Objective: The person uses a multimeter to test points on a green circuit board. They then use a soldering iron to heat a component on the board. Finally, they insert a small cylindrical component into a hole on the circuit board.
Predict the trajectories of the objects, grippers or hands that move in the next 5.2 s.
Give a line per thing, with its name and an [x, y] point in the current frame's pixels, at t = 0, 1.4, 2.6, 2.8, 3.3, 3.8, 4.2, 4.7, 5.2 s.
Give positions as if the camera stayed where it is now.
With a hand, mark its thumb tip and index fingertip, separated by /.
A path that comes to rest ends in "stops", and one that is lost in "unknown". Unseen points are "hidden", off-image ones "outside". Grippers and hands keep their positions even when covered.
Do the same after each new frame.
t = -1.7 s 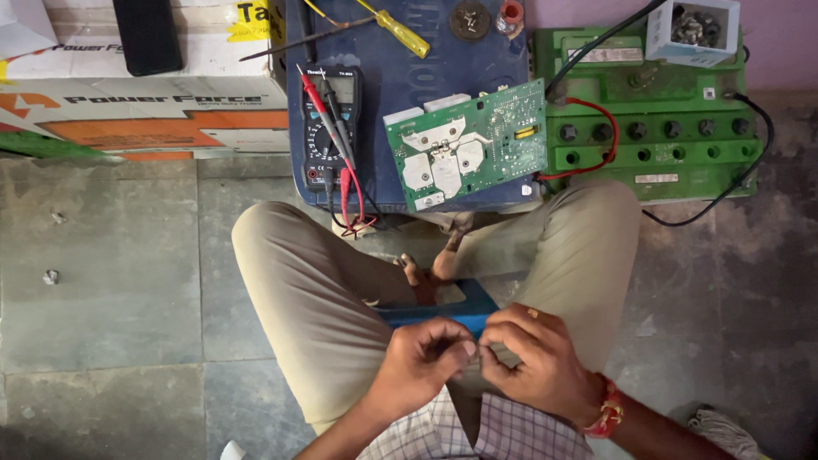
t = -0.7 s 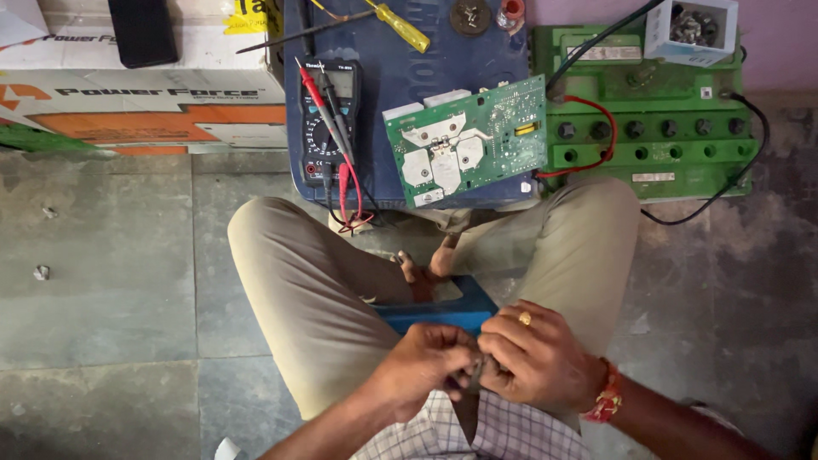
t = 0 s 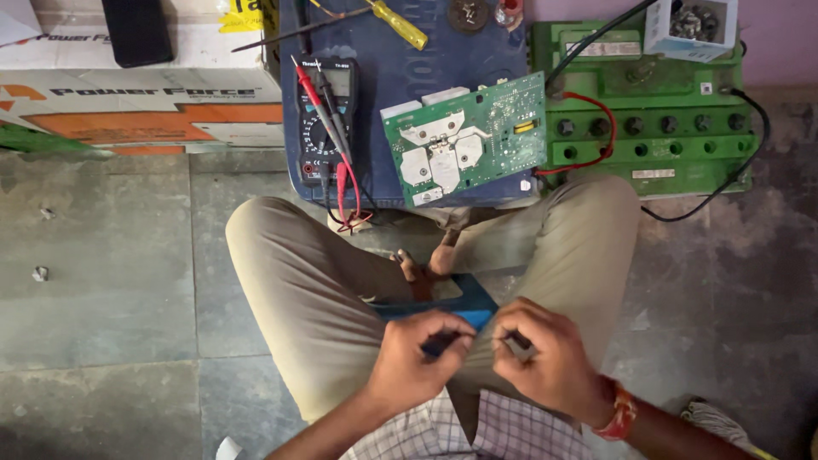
small thin metal wire piece: [483, 336] hidden [490, 354] [491, 355] [491, 354] [493, 357] [492, 360] [486, 380] [489, 366]
left hand: [465, 343]/[466, 334] [471, 383]/[485, 361] [480, 349]/[485, 367] [481, 350]/[483, 368] [483, 352]/[484, 369] [483, 352]/[490, 366] [485, 356]/[483, 364] [476, 374]/[474, 381] [474, 379]/[479, 365]
right hand: [499, 349]/[504, 340] [500, 365]/[494, 368] [499, 364]/[500, 354] [490, 362]/[500, 348] [496, 369]/[498, 345] [494, 366]/[507, 347] [493, 366]/[509, 352] [491, 399]/[516, 391] [494, 372]/[516, 352]

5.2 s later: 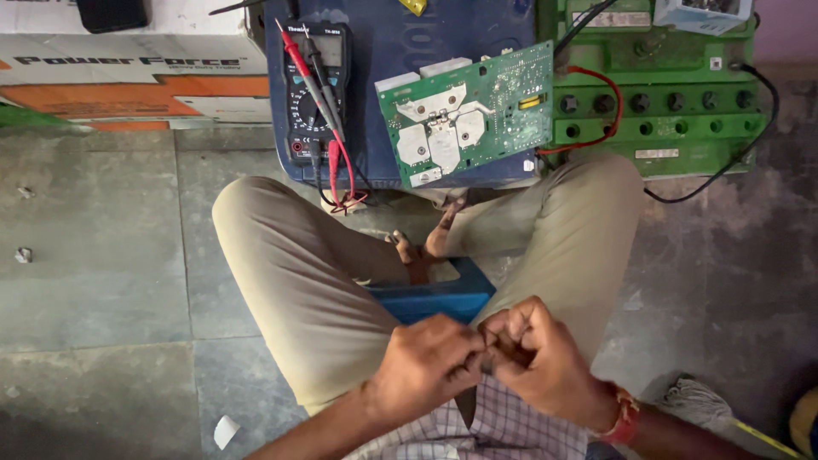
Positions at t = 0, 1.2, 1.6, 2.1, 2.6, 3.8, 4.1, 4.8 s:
small thin metal wire piece: [487, 349] [491, 339] [490, 340] [486, 336] [490, 357] [498, 317] [501, 318] [514, 247]
left hand: [472, 361]/[476, 348] [476, 345]/[480, 340] [480, 343]/[484, 344] [477, 345]/[475, 334] [461, 367]/[474, 348] [489, 322]/[486, 321] [493, 319]/[495, 321] [511, 244]/[506, 242]
right hand: [491, 355]/[514, 334] [494, 345]/[533, 356] [491, 345]/[513, 344] [492, 341]/[523, 330] [494, 349]/[505, 327] [503, 325]/[513, 310] [510, 321]/[516, 312] [523, 249]/[521, 240]

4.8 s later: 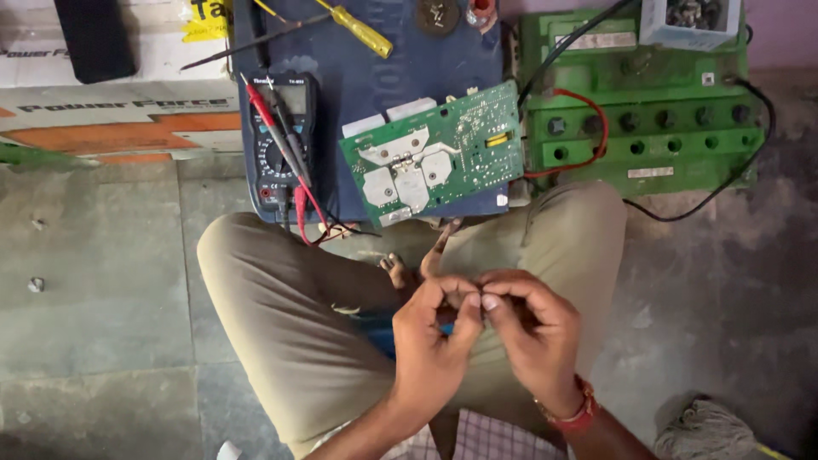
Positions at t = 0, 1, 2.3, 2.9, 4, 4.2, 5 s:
small thin metal wire piece: [481, 298] [500, 135] [503, 132] [507, 126] [508, 130] [508, 130] [511, 123]
left hand: [476, 297]/[472, 294] [486, 140]/[486, 91] [489, 136]/[490, 116] [493, 146]/[498, 120] [491, 152]/[496, 128] stops
right hand: [492, 297]/[490, 289] [508, 141]/[517, 128] [510, 138]/[517, 130] [509, 134]/[518, 124] [514, 136]/[524, 122] [512, 138]/[523, 123] [516, 127]/[525, 120]

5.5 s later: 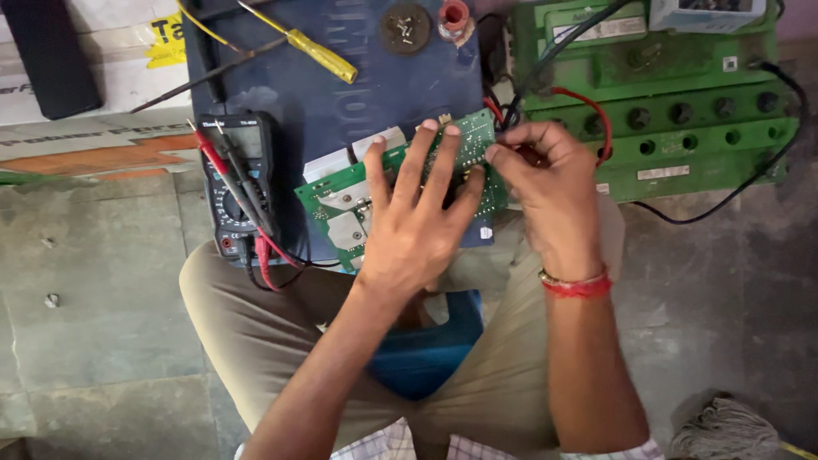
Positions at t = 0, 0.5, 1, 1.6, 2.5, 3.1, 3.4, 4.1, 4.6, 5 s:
small thin metal wire piece: [487, 156] [482, 159] [489, 162] [481, 163] [478, 169] [472, 167] [474, 169] [463, 171] stops
left hand: [466, 196]/[473, 169] [460, 201]/[473, 162] [463, 199]/[474, 162] [460, 201]/[472, 160] [458, 189]/[453, 169] [458, 187]/[450, 167] [456, 188]/[448, 161] stops
right hand: [493, 153]/[505, 143] [492, 154]/[497, 149] [499, 171]/[496, 159] [492, 169]/[490, 152] [493, 177]/[493, 158] [489, 194]/[480, 164] [488, 179]/[488, 161] [477, 184]/[477, 161] [472, 195]/[471, 170] [476, 202]/[474, 172]

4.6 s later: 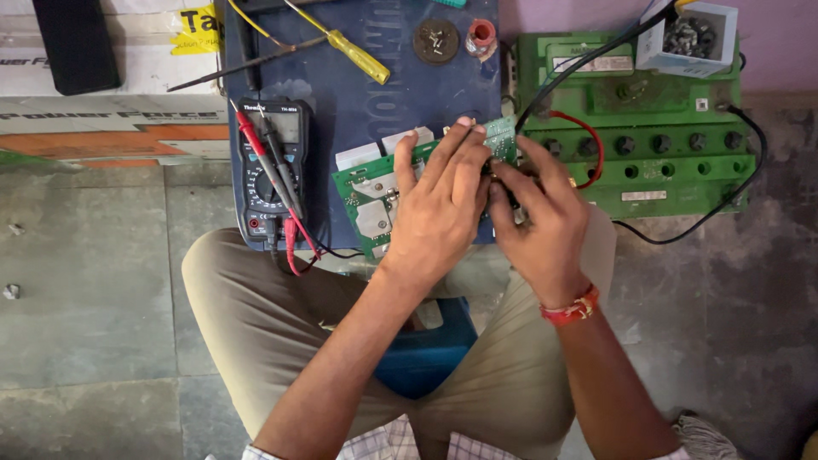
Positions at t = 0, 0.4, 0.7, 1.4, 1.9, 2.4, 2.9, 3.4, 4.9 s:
small thin metal wire piece: [491, 165] [496, 166] [494, 168] [494, 165] [502, 166] [502, 173] [520, 234] stops
left hand: [482, 178]/[481, 151] [483, 177]/[482, 150] [484, 176]/[484, 149] [479, 183]/[486, 149] [479, 182]/[492, 158] [473, 182]/[496, 166] [510, 234]/[515, 224] [508, 235]/[513, 227] [507, 228]/[511, 220]
right hand: [496, 188]/[499, 164] [499, 195]/[501, 165] [501, 194]/[501, 170] [498, 195]/[498, 168] [503, 197]/[501, 168] [512, 203]/[499, 173] [518, 231]/[520, 232] [516, 238]/[537, 226] [518, 228]/[533, 221]

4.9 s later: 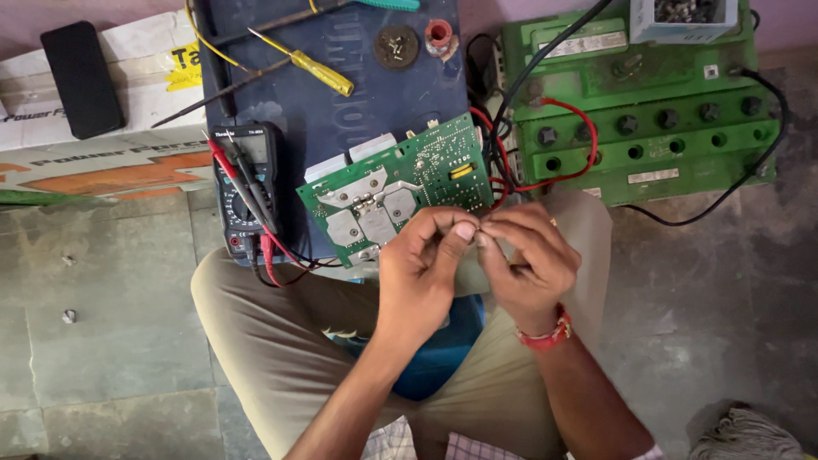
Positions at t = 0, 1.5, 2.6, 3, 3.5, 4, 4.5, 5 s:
small thin metal wire piece: [478, 230] [463, 160] [463, 165] [460, 167] [463, 167] stops
left hand: [466, 229]/[472, 221] [443, 181]/[453, 155] [447, 178]/[442, 152] [449, 178]/[445, 154] [450, 177]/[448, 156] [450, 178]/[450, 156] [450, 190]/[453, 158] [457, 163]/[441, 124]
right hand: [479, 228]/[490, 220] [473, 169]/[477, 156] [475, 171]/[476, 159] [476, 173]/[475, 164] [477, 169]/[477, 167] stops

